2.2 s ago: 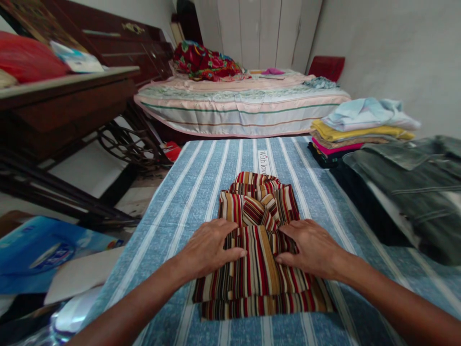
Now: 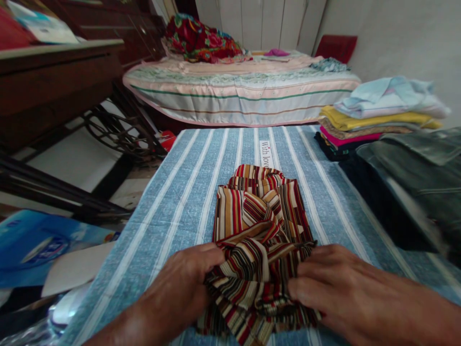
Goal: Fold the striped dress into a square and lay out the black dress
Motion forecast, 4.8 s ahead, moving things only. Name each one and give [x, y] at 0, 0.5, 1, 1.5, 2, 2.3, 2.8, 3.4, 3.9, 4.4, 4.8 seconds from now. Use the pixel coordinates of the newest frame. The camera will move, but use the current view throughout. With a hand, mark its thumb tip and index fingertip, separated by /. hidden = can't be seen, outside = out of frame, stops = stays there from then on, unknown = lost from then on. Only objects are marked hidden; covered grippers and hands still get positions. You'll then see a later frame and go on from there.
red and brown striped dress: [259, 250] [262, 240] [260, 235] [259, 233] [263, 241] [264, 246] [269, 252] [268, 255] stops
right hand: [313, 298]/[309, 311] [272, 178]/[272, 172] [268, 173]/[269, 171] [254, 179]/[252, 169] [305, 186]/[302, 185] [325, 244]/[322, 239] [324, 274]/[326, 282] [331, 286]/[333, 293] [329, 286]/[330, 278] [316, 282]/[312, 271] [320, 284]/[317, 273]

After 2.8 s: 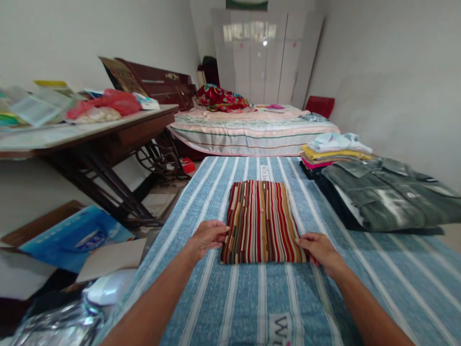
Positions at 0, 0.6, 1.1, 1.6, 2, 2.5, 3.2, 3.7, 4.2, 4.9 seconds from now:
left hand: [232, 228]/[226, 229] [238, 242]/[233, 241] [240, 246]/[236, 244] [240, 245]/[239, 240] [240, 242]/[238, 237] [242, 243]/[239, 239] [240, 252]/[239, 249] [235, 251]/[232, 254] [235, 243]/[226, 252] [266, 228]/[260, 213]
right hand: [295, 237]/[298, 245] [297, 239]/[300, 246] [295, 238]/[299, 239] [289, 238]/[290, 238] [290, 235]/[291, 235] [287, 234]/[286, 230] [289, 243]/[287, 233] [291, 240]/[295, 228] [297, 241]/[298, 229] [268, 218]/[271, 207]

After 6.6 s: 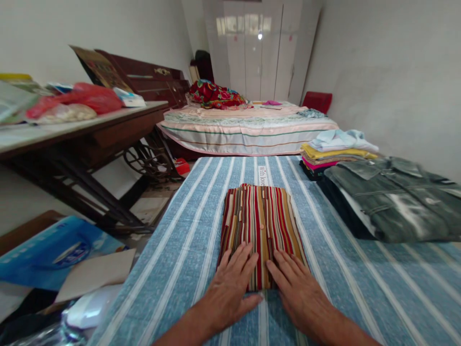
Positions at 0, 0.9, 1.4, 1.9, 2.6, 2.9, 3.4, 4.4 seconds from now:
red and brown striped dress: [260, 236] [265, 264] [262, 254] [259, 216] stops
left hand: [254, 296]/[258, 257] [237, 335]/[253, 309] [293, 260]/[305, 263] [229, 196]/[246, 211] [239, 220]/[240, 219] [236, 220]/[236, 223] [234, 230]/[230, 227] [235, 226]/[230, 224]
right hand: [283, 289]/[267, 264] [298, 315]/[286, 300] [293, 302]/[286, 298] [272, 198]/[274, 201] [281, 196]/[281, 193] [290, 204]/[292, 203] [298, 235]/[301, 237] [297, 226]/[303, 228]

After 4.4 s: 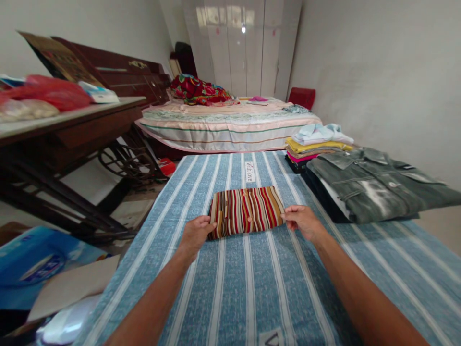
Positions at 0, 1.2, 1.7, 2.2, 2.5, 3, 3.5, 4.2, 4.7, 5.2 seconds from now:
red and brown striped dress: [247, 211] [247, 211] [248, 210] [233, 209] [244, 258] [254, 265] [253, 265] [256, 278] [249, 285] [256, 281]
left hand: [220, 223]/[216, 222] [248, 237]/[245, 214] [231, 237]/[237, 213] [187, 210]/[184, 206] [188, 253]/[192, 255] [206, 338]/[210, 324] [239, 297]/[235, 289] [216, 274]/[213, 260] [203, 271]/[211, 268] [204, 281]/[220, 276]
right hand: [280, 218]/[287, 219] [256, 236]/[255, 212] [244, 224]/[240, 215] [245, 202]/[233, 199] [268, 250]/[260, 239] [282, 240]/[278, 245] [270, 216]/[273, 220] [300, 278]/[299, 265] [281, 284]/[277, 276] [217, 280]/[220, 263]

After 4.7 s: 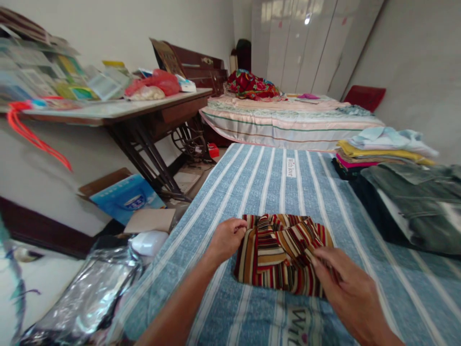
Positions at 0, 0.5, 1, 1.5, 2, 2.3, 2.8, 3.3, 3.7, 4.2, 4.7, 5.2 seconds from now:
left hand: [244, 231]/[251, 231] [244, 238]/[256, 239] [252, 234]/[252, 237] [255, 235]/[252, 235] [255, 231]/[253, 227] [253, 225]/[253, 232] [251, 235]/[257, 236] [252, 236]/[252, 237] [247, 233]/[252, 233] [247, 230]/[253, 228] [255, 228]/[254, 222] [250, 225]/[250, 225]
right hand: [316, 262]/[312, 255] [254, 242]/[256, 232] [255, 245]/[259, 235] [259, 243]/[260, 236] [255, 243]/[260, 230] [256, 237]/[259, 233] [264, 237]/[262, 237] [284, 243]/[288, 221] [293, 253]/[297, 229] [290, 255]/[294, 231] stops

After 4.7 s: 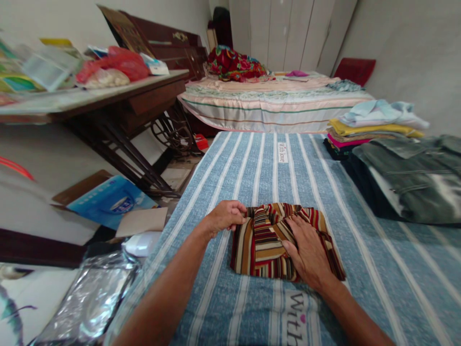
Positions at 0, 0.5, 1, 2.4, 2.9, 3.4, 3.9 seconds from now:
left hand: [248, 221]/[246, 215] [242, 219]/[243, 217] [250, 227]/[252, 225] [249, 212]/[247, 218] [252, 210]/[249, 215] [253, 210]/[249, 209] [255, 212]/[253, 209]
right hand: [285, 241]/[287, 220] [286, 240]/[287, 220] [287, 240]/[287, 220] [332, 225]/[323, 227] [330, 232]/[316, 231] [327, 227]/[322, 225] [317, 229]/[316, 229]

